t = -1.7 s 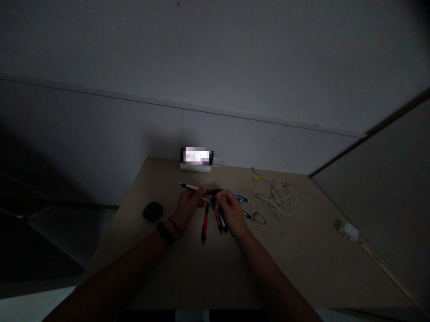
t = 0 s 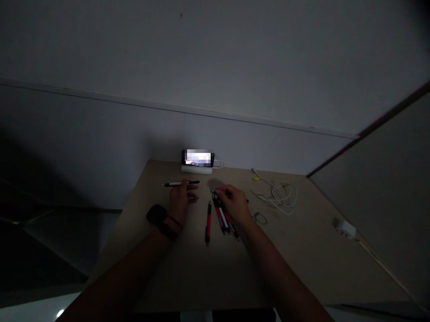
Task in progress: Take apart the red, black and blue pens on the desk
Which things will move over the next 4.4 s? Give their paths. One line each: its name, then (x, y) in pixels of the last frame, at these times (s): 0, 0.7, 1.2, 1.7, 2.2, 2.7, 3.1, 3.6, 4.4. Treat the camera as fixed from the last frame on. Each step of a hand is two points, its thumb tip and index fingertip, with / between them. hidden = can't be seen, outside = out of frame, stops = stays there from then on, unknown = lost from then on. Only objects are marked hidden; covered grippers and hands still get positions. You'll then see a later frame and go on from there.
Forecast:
white and black pen: (181, 183) (183, 182) (191, 185) (192, 185) (192, 185) (197, 187) (196, 186) stops
black pen grip section: (194, 182) (195, 182) (205, 188) stops
left hand: (188, 177)/(191, 183) (188, 176)/(193, 183) (200, 180)/(202, 187) (199, 180)/(202, 187) (199, 181)/(202, 186) (208, 188)/(208, 194) (206, 186)/(208, 191) (206, 185)/(206, 187) (205, 185)/(206, 186)
right hand: (216, 190)/(215, 191) (205, 187)/(203, 181) (211, 190)/(209, 191) (211, 190)/(210, 191) (211, 190)/(210, 192) (209, 193)/(207, 197) (209, 191)/(208, 194) (214, 186)/(211, 192) (211, 189)/(210, 195)

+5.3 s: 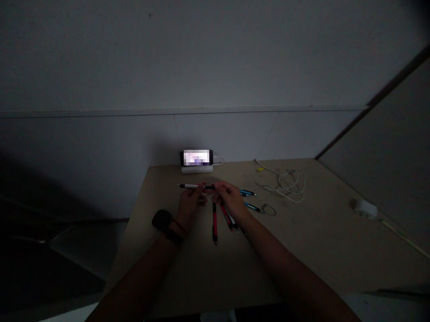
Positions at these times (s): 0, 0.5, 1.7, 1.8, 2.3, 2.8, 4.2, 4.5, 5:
white and black pen: (195, 186) (196, 187) (188, 184) (186, 183) (191, 188) (186, 186) (183, 184) stops
black pen grip section: (209, 187) (210, 189) (212, 187) (214, 187) (216, 185) (214, 186) (213, 197) stops
left hand: (204, 184)/(206, 185) (206, 185)/(208, 186) (196, 181)/(199, 184) (193, 180)/(196, 184) (202, 186)/(202, 186) (199, 183)/(200, 186) (197, 181)/(198, 186) (192, 180)/(192, 183) (193, 180)/(192, 185)

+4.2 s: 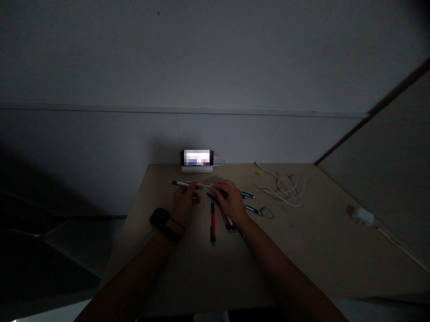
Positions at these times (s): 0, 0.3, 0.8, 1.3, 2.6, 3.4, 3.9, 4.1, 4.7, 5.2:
white and black pen: (183, 183) (180, 183) (180, 183) (181, 184) (196, 186) (209, 191) (213, 188) (214, 187) (214, 186) (210, 189)
left hand: (197, 181)/(197, 185) (192, 179)/(192, 182) (193, 180)/(192, 184) (193, 180)/(193, 184) (205, 187)/(207, 190) (210, 196)/(213, 197) (207, 195)/(208, 185) (210, 195)/(208, 194) (206, 192)/(206, 185) (198, 187)/(198, 187)
right hand: (213, 190)/(210, 190) (215, 188)/(211, 186) (216, 192)/(213, 191) (215, 193)/(212, 192) (217, 189)/(216, 190) (214, 186)/(212, 187) (220, 183)/(219, 181) (220, 183)/(220, 178) (220, 183)/(226, 179) (214, 188)/(218, 188)

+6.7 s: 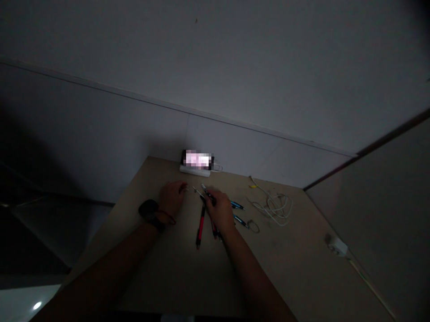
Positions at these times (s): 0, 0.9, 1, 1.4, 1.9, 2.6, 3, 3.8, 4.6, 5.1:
red pen with black grip: (201, 226) (201, 226) (201, 226) (201, 226) (193, 217) (195, 213) (194, 210) (197, 190) (194, 186) (194, 188)
left hand: (184, 190)/(187, 185) (187, 188)/(187, 183) (193, 192)/(190, 190) (205, 216)/(196, 216) (201, 206)/(195, 210) (205, 201)/(199, 204) (206, 203)/(200, 204) (203, 197)/(203, 190) (202, 194)/(201, 190) (203, 193)/(200, 193)
right hand: (207, 198)/(204, 191) (232, 188)/(228, 184) unknown

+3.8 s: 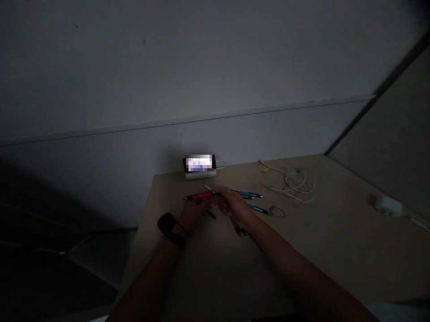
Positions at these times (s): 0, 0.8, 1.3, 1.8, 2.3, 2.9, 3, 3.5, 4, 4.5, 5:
red pen with black grip: (202, 196) (198, 192) (199, 195) (196, 192) (197, 191) (198, 192) (198, 191) (198, 192) (197, 192) (195, 191) (191, 190)
left hand: (213, 200)/(212, 192) (211, 197)/(211, 193) (212, 196)/(210, 196) (208, 192)/(208, 195) (207, 192)/(207, 195) (207, 192)/(207, 196) (207, 192)/(207, 195) (207, 192)/(206, 195) (207, 191)/(206, 195) (204, 189)/(203, 192) (198, 187)/(199, 191)
right hand: (219, 187)/(217, 200) (216, 189)/(221, 205) (216, 189)/(217, 203) (213, 192)/(214, 201) (215, 191)/(216, 202) (216, 190)/(218, 206) (215, 191)/(217, 205) (214, 192)/(216, 203) (213, 194)/(214, 199) (212, 196)/(213, 196) (216, 202)/(209, 203)

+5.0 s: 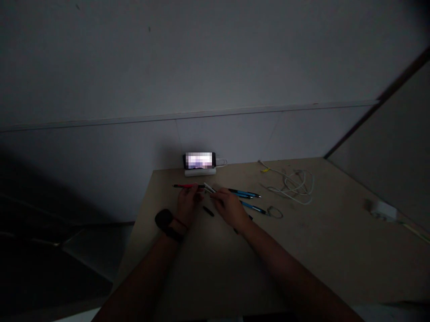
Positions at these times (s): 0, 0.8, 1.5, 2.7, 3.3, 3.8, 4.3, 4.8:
red pen with black grip: (190, 186) (191, 186) (199, 190) stops
left hand: (198, 183)/(198, 187) (199, 183)/(198, 188) (211, 193)/(210, 192) (204, 186)/(204, 191) (206, 187)/(206, 193) stops
right hand: (214, 199)/(207, 200) (214, 204)/(207, 205) (214, 189)/(216, 202) (216, 187)/(215, 196) (215, 188)/(215, 201) stops

